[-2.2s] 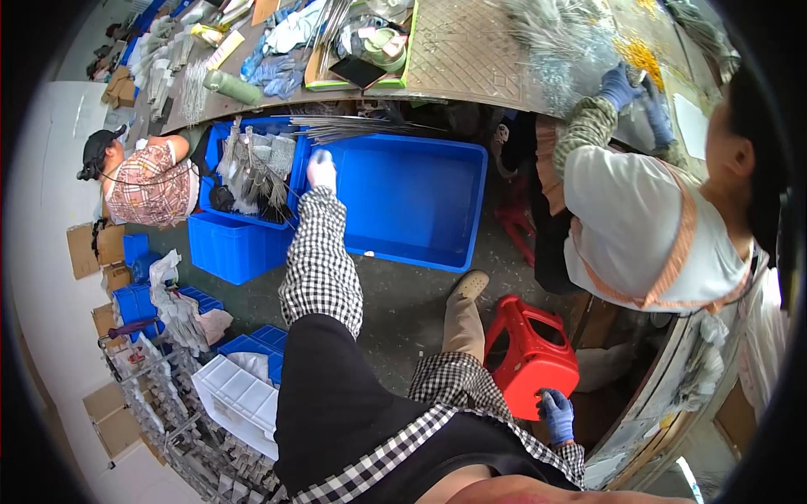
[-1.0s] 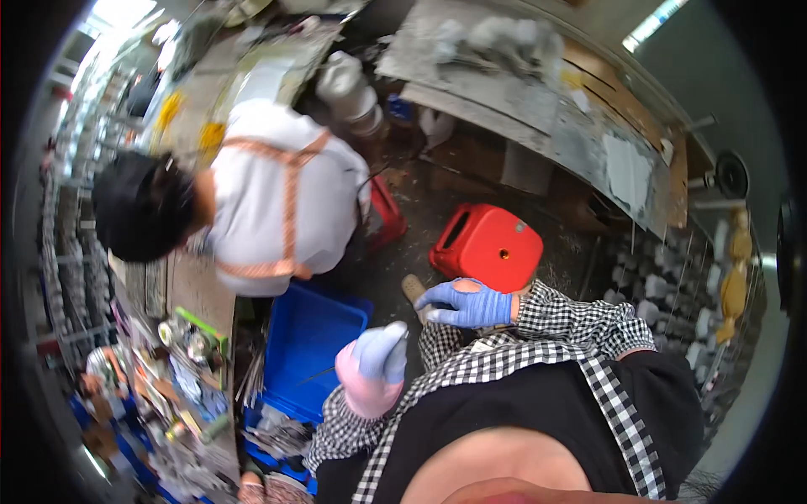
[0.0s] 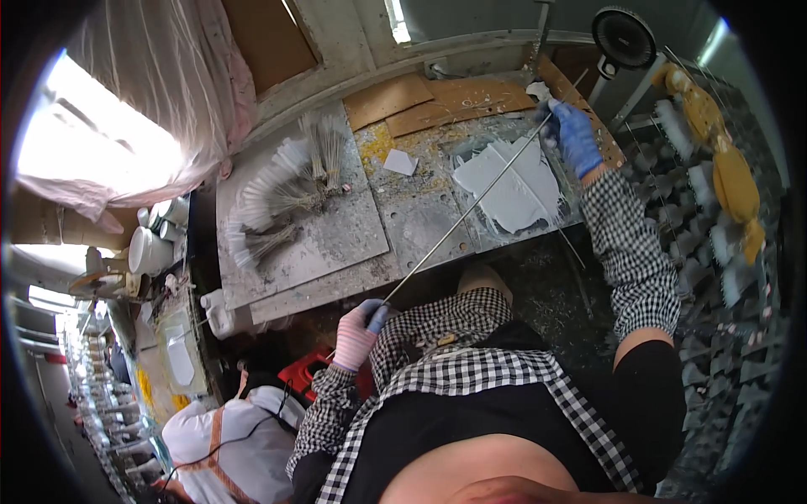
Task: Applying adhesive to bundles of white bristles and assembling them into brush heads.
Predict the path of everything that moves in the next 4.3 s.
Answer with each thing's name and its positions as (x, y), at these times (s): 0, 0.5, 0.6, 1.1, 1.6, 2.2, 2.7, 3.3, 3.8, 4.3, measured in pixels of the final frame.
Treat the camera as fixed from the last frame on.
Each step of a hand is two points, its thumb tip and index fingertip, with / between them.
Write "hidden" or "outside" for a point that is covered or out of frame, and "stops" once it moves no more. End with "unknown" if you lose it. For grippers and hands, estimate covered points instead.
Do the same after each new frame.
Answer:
long thin metal rod: (477, 204) (394, 201) (386, 191) (410, 107) (401, 84) (282, 19) hidden hidden hidden hidden
bundle of white wire brushes: (262, 246) (262, 246) (262, 246) (262, 246) (262, 246) (262, 246) (262, 246) (261, 264) (391, 199) (357, 236)
left hand: (386, 311)/(386, 306) (296, 309)/(294, 307) (287, 305)/(285, 302) (309, 231)/(310, 229) (290, 174)/(286, 168) (221, 97)/(225, 96) (264, 163)/(258, 154) (282, 259)/(282, 250) (418, 202)/(414, 186) (375, 306)/(373, 291)
right hand: (552, 101)/(542, 110) (532, 69)/(528, 71) (525, 56)/(520, 58) (509, 9)/(508, 11) (515, 2)/(512, 5) (506, 202)/(500, 202) (448, 252)/(442, 252) (437, 266)/(431, 266) (385, 182)/(370, 161) (376, 233)/(357, 210)

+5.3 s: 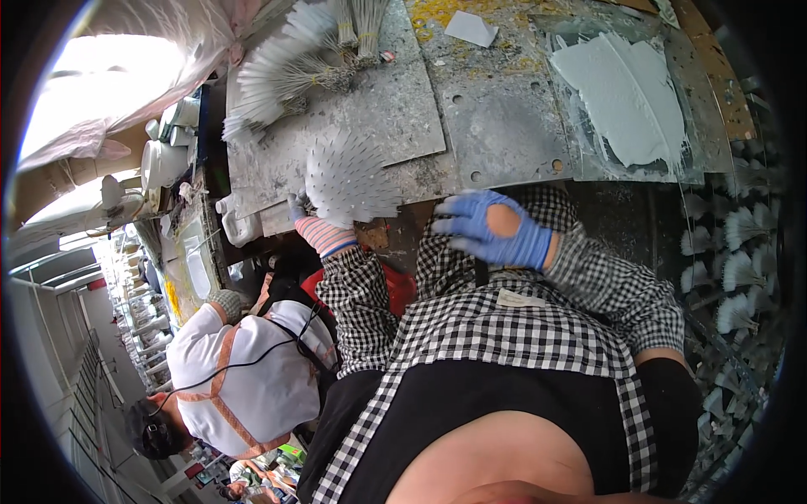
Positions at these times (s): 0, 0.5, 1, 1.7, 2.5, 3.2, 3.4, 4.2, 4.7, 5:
bundle of white wire brushes: (343, 183) (376, 182) (354, 209) (363, 200) (379, 189) (395, 173) (386, 154) (461, 108) (509, 83) (491, 89)
left hand: (293, 197)/(306, 186) (307, 193)/(322, 194) (292, 212)/(309, 221) (295, 197)/(308, 208) (304, 192)/(319, 199) (306, 157)/(326, 174) (281, 125)/(302, 150) (551, 117)/(548, 79) (541, 112)/(531, 62) (520, 10)/outside
right hand: (458, 240)/(449, 227) (427, 188)/(425, 175) (424, 249)/(422, 241) (432, 220)/(435, 212) (426, 219)/(425, 205) (455, 210)/(458, 195) (479, 241)/(479, 234) (405, 177)/(346, 97) (480, 119)/(442, 32) (472, 133)/(475, 78)

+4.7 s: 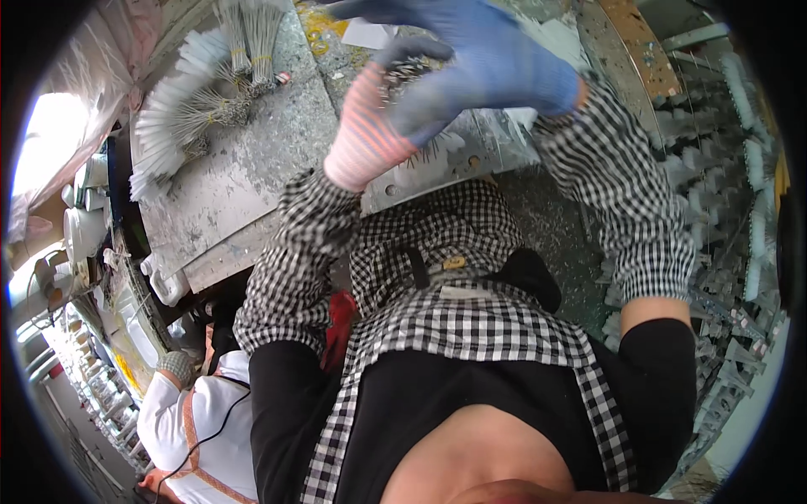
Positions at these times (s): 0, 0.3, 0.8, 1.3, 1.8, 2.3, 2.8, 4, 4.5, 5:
bundle of white wire brushes: (414, 94) (406, 97) (436, 86) (462, 78) (484, 72) (575, 114) (573, 136) (550, 62) stops
left hand: (450, 113)/(435, 61) (422, 6)/outside (451, 106)/(465, 79) (450, 108)/(466, 91) (468, 74)/(487, 34) (468, 232)/(480, 219) (546, 188)/(542, 166) (433, 194)/(431, 179) stops
right hand: (384, 137)/(329, 48) (378, 149)/(374, 87) (401, 138)/(399, 104) (395, 150)/(397, 103) (424, 130)/(421, 93) (616, 97)/(578, 76) (607, 113)/(586, 100) (513, 61)/(521, 55) stops

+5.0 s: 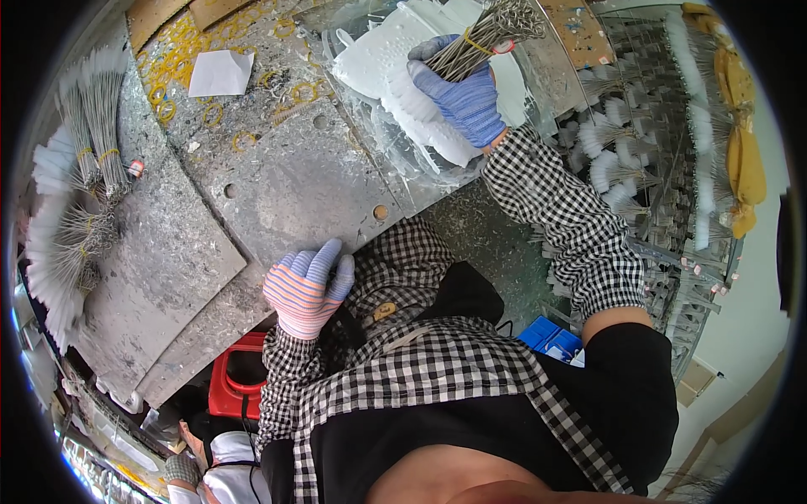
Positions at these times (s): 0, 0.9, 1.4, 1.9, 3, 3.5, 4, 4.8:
bundle of white wire brushes: (459, 60) (460, 60) (456, 60) (292, 143) (319, 215) (321, 225) (347, 189) (337, 181)
left hand: (342, 254)/(338, 244) (345, 252)/(337, 242) (365, 247)/(365, 232) (329, 202)/(325, 165) (354, 230)/(350, 186) (365, 247)/(355, 195) (394, 235)/(387, 194) (360, 221)/(352, 172)
right hand: (412, 68)/(423, 56) (413, 70)/(422, 57) (411, 68)/(423, 50) (368, 225)/(315, 254) (426, 186)/(411, 154) (550, 168)/(522, 134) (600, 240)/(605, 235) (333, 217)/(294, 182)

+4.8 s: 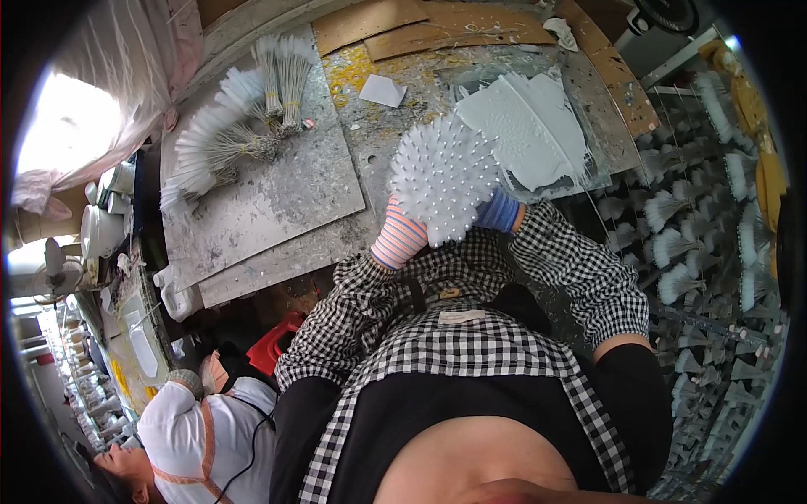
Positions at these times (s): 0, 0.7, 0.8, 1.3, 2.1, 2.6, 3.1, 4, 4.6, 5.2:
bundle of white wire brushes: (441, 179) (378, 167) (364, 151) (211, 134) (177, 103) (180, 95) (314, 34) outside outside outside
bundle of white wire brushes: (195, 180) (195, 180) (195, 180) (195, 180) (195, 180) (195, 180) (195, 180) (195, 188) (178, 185) (292, 163)
left hand: (452, 205)/(453, 177) (427, 194)/(410, 162) (409, 186)/(393, 149) (257, 104)/(229, 78) (170, 56)/(165, 61) (187, 63)/(149, 85) outside (223, 203)/(219, 179) (186, 193)/(187, 184) (291, 140)/(292, 124)
right hand: (433, 204)/(412, 175) (414, 229)/(407, 199) (414, 212)/(411, 186) (239, 51)/(259, 32) (198, 6)/outside (191, 12)/(194, 5) outside outside (412, 45)/(385, 19) (315, 143)/(283, 105)

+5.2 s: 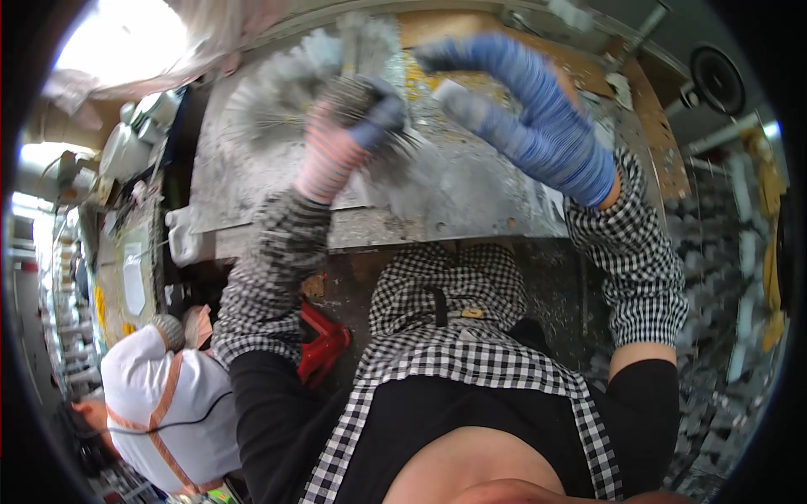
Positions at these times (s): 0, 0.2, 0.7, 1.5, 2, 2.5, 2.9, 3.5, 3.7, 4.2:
bundle of white wire brushes: (372, 132) (477, 199) (503, 205) (347, 207) (336, 220) (321, 229) (323, 220) (306, 226) (326, 223) (324, 230)
left hand: (394, 107)/(395, 94) (495, 158)/(494, 133) (441, 178)/(440, 150) (279, 196)/(292, 198) (270, 230)/(285, 221) (264, 234)/(278, 230) (274, 236)/(268, 230) (240, 235)/(252, 225) (247, 235)/(261, 217) (252, 229)/(265, 228)
right hand: (453, 112)/(433, 68) (408, 174)/(395, 124) (397, 232)/(332, 139) (430, 239)/(430, 210) (387, 240)/(386, 225) (399, 234)/(400, 232) (371, 257)/(377, 234) (378, 292)/(376, 282) (371, 234)/(365, 216) (389, 232)/(391, 226)

